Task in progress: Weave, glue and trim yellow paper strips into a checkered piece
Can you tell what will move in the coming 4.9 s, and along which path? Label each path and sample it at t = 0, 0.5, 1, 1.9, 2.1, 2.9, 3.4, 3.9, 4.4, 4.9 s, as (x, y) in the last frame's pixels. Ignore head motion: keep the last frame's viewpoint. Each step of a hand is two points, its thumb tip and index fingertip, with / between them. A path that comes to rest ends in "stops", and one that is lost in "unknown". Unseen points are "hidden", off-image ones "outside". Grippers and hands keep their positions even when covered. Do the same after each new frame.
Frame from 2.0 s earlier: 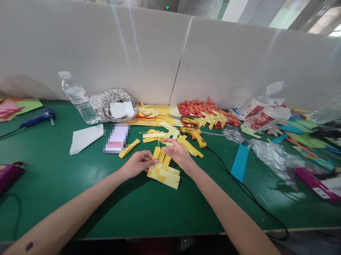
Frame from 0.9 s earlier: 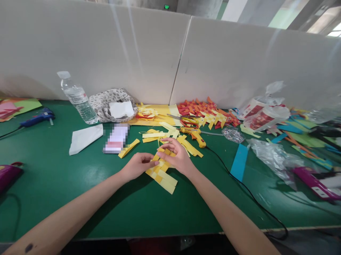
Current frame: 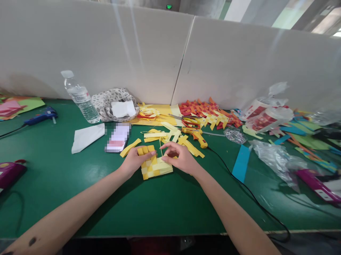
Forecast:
yellow checkered woven paper piece: (155, 164) (154, 164) (159, 151) (168, 169) (167, 168) (162, 164) (161, 164) (157, 162) (156, 158) (154, 152)
left hand: (156, 152)/(154, 153) (157, 153)/(155, 153) (155, 150)/(153, 146) (161, 162)/(160, 164) (161, 161)/(160, 163) (160, 159)/(159, 162) (162, 163)/(160, 163) (159, 156)/(157, 156) (156, 152)/(155, 151) (156, 154)/(153, 148)
right hand: (161, 157)/(161, 149) (158, 164)/(157, 151) (162, 154)/(164, 146) (161, 152)/(168, 158) (162, 154)/(165, 152) (164, 155)/(166, 140) (160, 159)/(162, 144) (161, 160)/(162, 145) (163, 158)/(163, 144) (161, 158)/(164, 141)

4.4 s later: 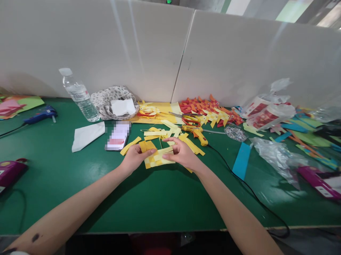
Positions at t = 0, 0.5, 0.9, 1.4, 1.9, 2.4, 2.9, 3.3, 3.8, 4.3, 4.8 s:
yellow checkered woven paper piece: (156, 156) (154, 150) (153, 148) (153, 149) (152, 150) (154, 152) (155, 160) (156, 162) (156, 161) (157, 159) (159, 158)
left hand: (156, 150)/(155, 149) (156, 152)/(154, 146) (155, 148)/(153, 144) (155, 149)/(153, 143) (155, 150)/(152, 146) (158, 152)/(155, 146) (158, 152)/(158, 149) (158, 154)/(157, 153) (157, 152)/(156, 152) (158, 155)/(156, 152) (158, 154)/(159, 148)
right hand: (163, 156)/(163, 142) (161, 156)/(164, 139) (163, 149)/(169, 134) (161, 149)/(168, 135) (162, 150)/(168, 136) (160, 153)/(164, 139) (160, 154)/(163, 140) (161, 154)/(164, 140) (160, 157)/(161, 143) stops

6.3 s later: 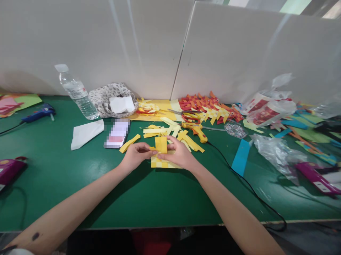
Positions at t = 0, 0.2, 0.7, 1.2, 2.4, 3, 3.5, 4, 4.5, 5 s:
yellow checkered woven paper piece: (161, 157) (162, 157) (164, 150) (162, 152) (159, 158) (158, 159) (161, 160) stops
yellow hot glue gun: (196, 129) (196, 129) (196, 129) (196, 129) (196, 129) (196, 129) (196, 129) (195, 129) (202, 125) (204, 127)
left hand: (157, 153)/(152, 153) (158, 155)/(153, 155) (161, 159)/(155, 149) (160, 154)/(158, 154) (154, 150)/(151, 135) (158, 162)/(155, 163) (160, 166)/(154, 163) (164, 162)/(155, 163) (159, 157)/(155, 161) (159, 159)/(152, 163)
right hand: (158, 157)/(160, 140) (158, 159)/(158, 142) (159, 153)/(162, 139) (160, 152)/(163, 136) (162, 153)/(161, 141) (162, 156)/(160, 145) (167, 149)/(166, 145) (193, 132)/(198, 126) (201, 128)/(208, 125) (202, 131)/(214, 122)

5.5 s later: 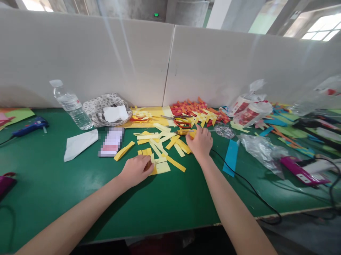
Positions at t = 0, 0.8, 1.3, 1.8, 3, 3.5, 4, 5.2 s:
yellow hot glue gun: (190, 133) (192, 135) (192, 134) (181, 139) (166, 147) stops
right hand: (190, 134)/(196, 126) (164, 146)/(161, 140) (191, 137)/(198, 132) (182, 144)/(188, 135) (173, 151)/(171, 149) (175, 151)/(170, 147) (175, 151)/(169, 146) (174, 152)/(170, 148)

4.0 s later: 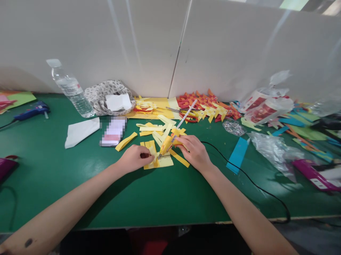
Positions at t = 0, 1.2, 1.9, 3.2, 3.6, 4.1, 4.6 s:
yellow hot glue gun: (171, 140) (171, 141) (171, 141) (171, 141) (172, 139) (193, 130) (193, 129)
left hand: (153, 156)/(143, 162) (153, 157)/(144, 162) (152, 156)/(143, 162) (154, 156)/(144, 162) (152, 160)/(149, 162) (155, 159)/(153, 160) (155, 163)/(159, 162)
right hand: (180, 145)/(175, 139) (179, 146)/(175, 142) (180, 146)/(175, 142) (181, 146)/(175, 143) (181, 146)/(176, 143) (195, 135)/(201, 129) (194, 135)/(200, 129)

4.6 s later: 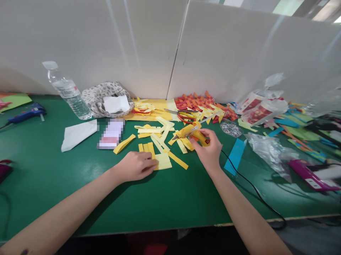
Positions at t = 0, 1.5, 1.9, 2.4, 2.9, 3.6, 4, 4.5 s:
yellow hot glue gun: (191, 132) (175, 140) (175, 140) (175, 140) (174, 140) (174, 140) (173, 140) (176, 138)
left hand: (154, 166)/(158, 165) (160, 159)/(157, 151) (159, 156)/(152, 156) (159, 156)/(159, 150) (159, 156)/(157, 149) (159, 155)/(155, 154) (160, 155)/(156, 156) (162, 160)/(155, 159)
right hand: (192, 137)/(198, 131) (176, 146)/(181, 138) (175, 146)/(181, 138) (175, 146)/(181, 138) (176, 146)/(181, 138) (175, 146)/(180, 138) (174, 146)/(180, 138) (177, 144)/(183, 137)

